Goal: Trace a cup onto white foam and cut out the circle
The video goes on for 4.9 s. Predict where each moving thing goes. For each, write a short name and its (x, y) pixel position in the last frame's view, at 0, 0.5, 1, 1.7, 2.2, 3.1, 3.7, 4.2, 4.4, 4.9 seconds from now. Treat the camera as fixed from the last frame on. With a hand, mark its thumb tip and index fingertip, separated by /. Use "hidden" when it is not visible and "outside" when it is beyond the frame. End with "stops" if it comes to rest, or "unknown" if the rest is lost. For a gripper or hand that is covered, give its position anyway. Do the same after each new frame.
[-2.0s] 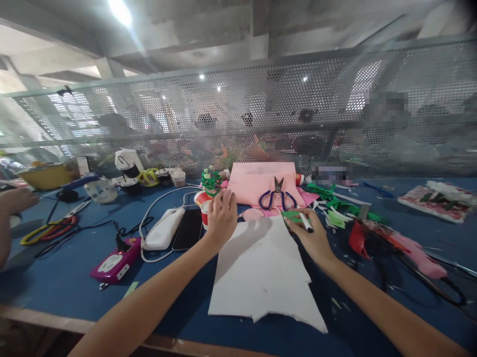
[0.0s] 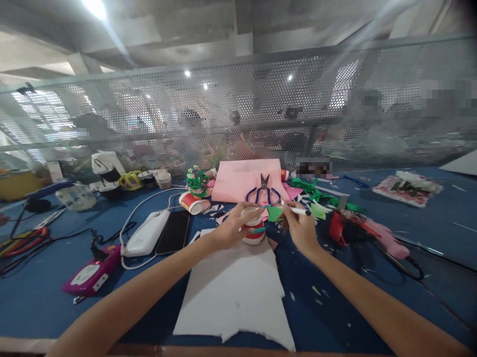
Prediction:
red paper cup: (253, 225) (253, 224) (253, 225) (251, 226) (249, 226) (247, 227) (247, 228) (245, 230) stops
white marker with black end: (295, 210) (298, 207) (297, 210) (284, 225) (290, 222) (267, 245) (270, 244) (274, 232) (275, 228) (274, 222)
left hand: (251, 227)/(264, 210) (257, 235)/(258, 213) (255, 236)/(257, 214) (253, 237)/(255, 215) (252, 239)/(250, 204) (251, 240)/(254, 214) stops
right hand: (284, 206)/(282, 208) (294, 200)/(286, 211) (294, 201)/(287, 217) (275, 221)/(275, 232) (283, 215)/(285, 227) (258, 248)/(260, 253) (260, 245)/(270, 253) (266, 226)/(276, 238) (266, 223)/(276, 233) (266, 215)/(274, 224)

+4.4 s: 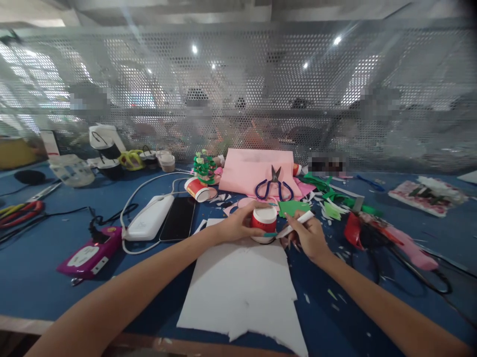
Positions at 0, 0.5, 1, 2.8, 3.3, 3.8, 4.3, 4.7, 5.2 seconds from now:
white marker with black end: (295, 224) (293, 217) hidden hidden hidden (256, 191) (280, 197) (288, 207) (298, 223)
right hand: (286, 217)/(295, 230) (284, 209)/(292, 220) unknown

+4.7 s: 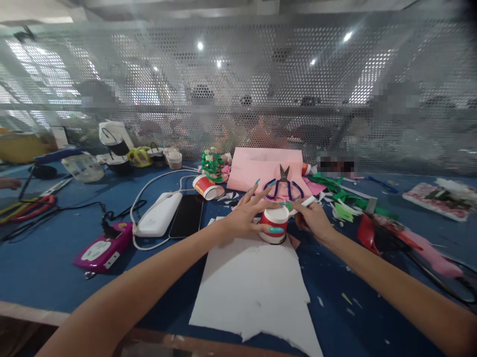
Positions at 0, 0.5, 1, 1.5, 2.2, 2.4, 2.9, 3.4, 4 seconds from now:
white marker with black end: (301, 206) (313, 223) (309, 250) (286, 262) (256, 257) (252, 254) (262, 269) (305, 254) (307, 225)
right hand: (290, 201)/(296, 215) (302, 216)/(313, 230) (295, 244)/(305, 261) (273, 256)/(273, 262) (256, 253)/(256, 260) (257, 249)/(250, 253) (260, 258)/(256, 265) (290, 251)/(296, 265) (300, 218)/(308, 230)

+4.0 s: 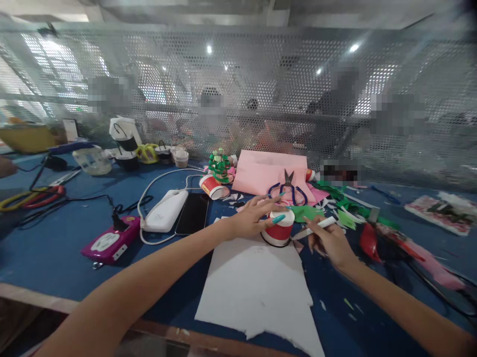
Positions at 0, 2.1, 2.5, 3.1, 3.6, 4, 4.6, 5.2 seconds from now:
red paper cup: (278, 227) hidden (279, 229) (270, 201) (250, 184) (298, 196) stops
white marker with black end: (313, 228) hidden hidden hidden (325, 215) (327, 215) (327, 216) (318, 210)

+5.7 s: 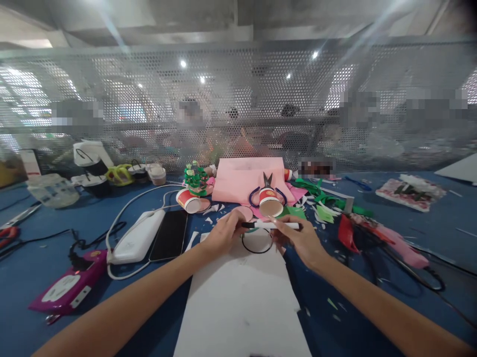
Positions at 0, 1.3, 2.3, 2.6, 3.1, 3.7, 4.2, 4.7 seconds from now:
white marker with black end: (277, 225) (252, 218) (252, 218) (252, 218) (252, 218) hidden hidden hidden
black marker cap: (248, 225) (235, 218) (234, 215) (234, 216) (231, 213) hidden hidden hidden
red-handled knife with long blade: (346, 228) (346, 228) (325, 230) (328, 224) (316, 192) (278, 195) (258, 209) (257, 215)
left hand: (244, 227)/(246, 225) (229, 217)/(230, 219) (229, 215)/(227, 217) (228, 215)/(227, 218) (226, 213)/(224, 216) (224, 210)/(222, 207) (260, 228)/(255, 230) (243, 214)/(240, 227)
right hand: (277, 221)/(275, 226) (340, 235)/(343, 234) (309, 237)/(333, 241) (309, 230)/(320, 241) (311, 209)/(313, 214) (278, 217)/(287, 215) (266, 235)/(269, 233) (263, 240)/(267, 239)

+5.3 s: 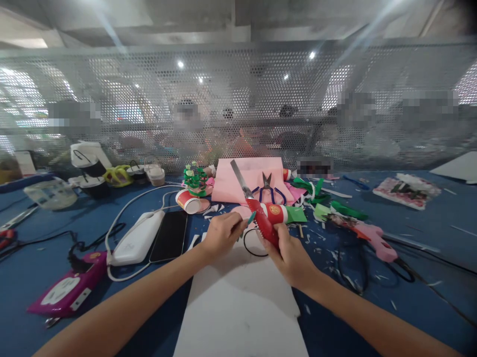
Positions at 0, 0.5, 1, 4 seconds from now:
red-handled knife with long blade: (258, 213) (260, 210) hidden (298, 246)
left hand: (245, 221)/(237, 233) (242, 222)/(238, 234) (244, 220)/(238, 227) (237, 275)/(249, 229)

